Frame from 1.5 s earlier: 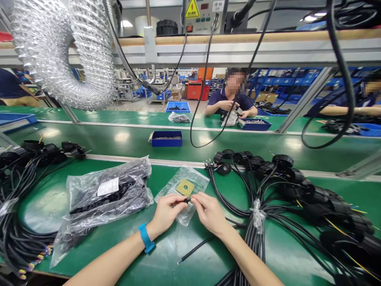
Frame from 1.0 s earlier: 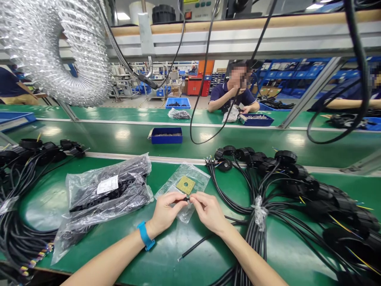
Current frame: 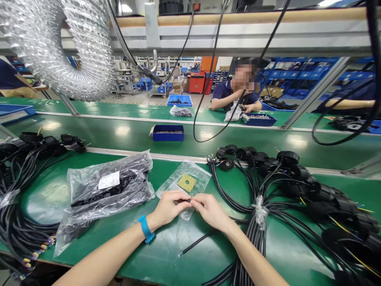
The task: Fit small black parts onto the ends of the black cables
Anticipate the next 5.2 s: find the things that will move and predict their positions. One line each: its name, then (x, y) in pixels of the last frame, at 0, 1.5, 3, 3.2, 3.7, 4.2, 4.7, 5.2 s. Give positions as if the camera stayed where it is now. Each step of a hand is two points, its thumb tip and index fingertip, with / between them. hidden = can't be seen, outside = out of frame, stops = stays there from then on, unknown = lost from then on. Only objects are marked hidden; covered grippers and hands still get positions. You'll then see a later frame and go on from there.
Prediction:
black cable: (236, 220) (246, 214) (237, 217) stops
black cable: (202, 238) (202, 238) (204, 217) (205, 199) (233, 220) (240, 225) stops
small black plastic part: (189, 201) (200, 183) (200, 180) stops
left hand: (191, 205)/(193, 201) (189, 199)/(185, 190) unknown
right hand: (191, 202)/(197, 211) (201, 190)/(201, 188) (193, 213)/(191, 206) (200, 197)/(194, 195) (198, 196)/(196, 196) (198, 192)/(194, 190) (195, 196)/(194, 200) (196, 195)/(195, 199)

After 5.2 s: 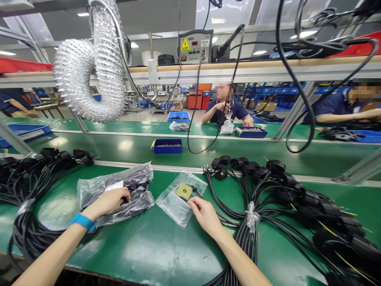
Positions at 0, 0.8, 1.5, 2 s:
left hand: (123, 199)/(130, 202) (129, 189)/(130, 190) (179, 188)/(180, 182) (183, 191)/(183, 186)

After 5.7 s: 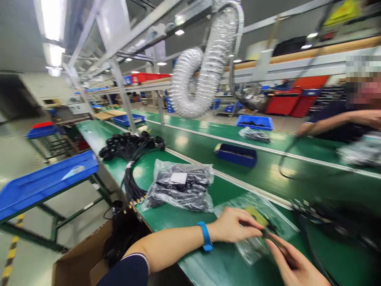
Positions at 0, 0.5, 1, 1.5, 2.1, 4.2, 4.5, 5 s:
black cable: (286, 254) outside outside outside outside hidden hidden hidden
small black plastic part: (265, 232) (263, 244) (264, 245) (266, 245) (275, 231) hidden hidden hidden
left hand: (264, 237)/(263, 229) (261, 243)/(266, 244) (262, 246)/(268, 247) (264, 246)/(267, 238) (261, 241)/(260, 236) (218, 192)/(217, 194) (216, 232)/(217, 232) outside
right hand: (266, 245)/(268, 236) (270, 250)/(264, 258) (268, 249)/(267, 263) (269, 247)/(266, 260) (285, 250)/(282, 246) outside outside/(289, 279) outside

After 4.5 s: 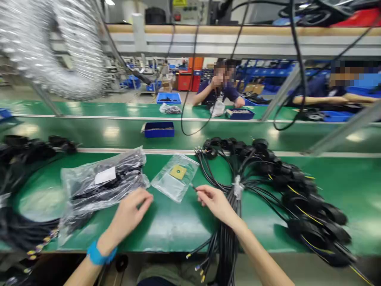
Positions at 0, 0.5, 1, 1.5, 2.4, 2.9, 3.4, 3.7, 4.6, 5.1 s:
black cable: (201, 193) (213, 238) (191, 185) (188, 177) (219, 192) (220, 194) stops
small black plastic part: hidden hidden hidden hidden hidden (150, 165) (178, 170) (180, 171) (181, 176) (183, 179)
left hand: (149, 201)/(150, 200) (208, 262)/(208, 260) (172, 199)/(173, 197) (113, 175)/(113, 176) (126, 177)/(125, 176) (151, 170)/(152, 163) (179, 173)/(181, 167) (179, 175)/(183, 170) (181, 180)/(182, 176) (183, 183)/(184, 180)
right hand: (199, 195)/(195, 194) (218, 254)/(214, 248) (190, 186)/(187, 188) (188, 178)/(187, 181) (188, 175)/(186, 175) (187, 176)/(185, 178) (188, 176)/(186, 177) (188, 177)/(186, 178) (188, 180)/(188, 185) (188, 176)/(188, 185)

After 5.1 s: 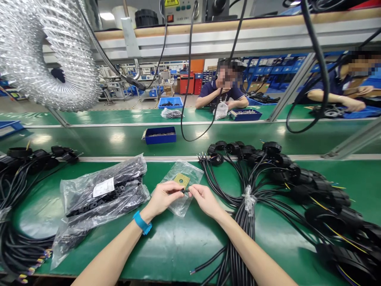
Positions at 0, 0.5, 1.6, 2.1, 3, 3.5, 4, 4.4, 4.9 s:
black cable: (227, 211) (229, 210) (223, 207) (221, 210) (218, 213) (214, 186) (215, 201) stops
black cable: (209, 261) (209, 261) (209, 261) (209, 261) (209, 261) (209, 261) (209, 261) (209, 239) (195, 190)
black cable: hidden hidden hidden hidden hidden hidden (207, 283) (199, 241) (199, 206)
small black plastic part: (183, 191) (183, 188) (184, 192) (186, 197) (188, 195) (190, 187) (191, 179) stops
small black plastic part: hidden hidden hidden hidden hidden hidden hidden (138, 163) (150, 169)
left hand: (184, 195)/(185, 191) (183, 190)/(183, 187) (184, 195)/(185, 191) (186, 200)/(188, 196) (186, 200)/(190, 191) (138, 178)/(136, 181) (141, 176)/(139, 178) (146, 169)/(144, 169) (179, 203)/(183, 206)
right hand: (189, 187)/(190, 197) (190, 190)/(188, 191) (187, 195)/(189, 203) (186, 199)/(191, 207) (188, 196)/(190, 204) (206, 170)/(211, 170) (209, 262)/(209, 242) (206, 233)/(208, 236) (190, 187)/(192, 189)

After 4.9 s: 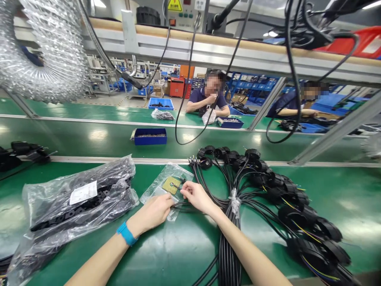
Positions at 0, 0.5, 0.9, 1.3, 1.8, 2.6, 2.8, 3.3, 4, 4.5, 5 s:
black cable: (190, 210) (185, 223) stops
small black plastic part: (141, 172) (155, 179) (167, 186) (169, 187) (169, 188) (173, 190) (173, 191) stops
left hand: (171, 208)/(174, 210) (169, 195)/(173, 196) (168, 185)/(171, 180) (169, 186)/(171, 179) (169, 188)/(173, 182) (173, 193)/(175, 186) (173, 194)/(175, 188) (173, 195)/(177, 191) (174, 196)/(178, 188) (173, 198)/(176, 183) (172, 196)/(173, 178)
right hand: (181, 190)/(183, 193) (180, 193)/(179, 195) (179, 192)/(178, 191) (179, 192)/(178, 193) (180, 193)/(178, 192) (181, 193)/(179, 195) (181, 193)/(180, 197) (180, 194)/(181, 203) (178, 194)/(178, 202) (179, 196)/(185, 205) (178, 194)/(179, 201)

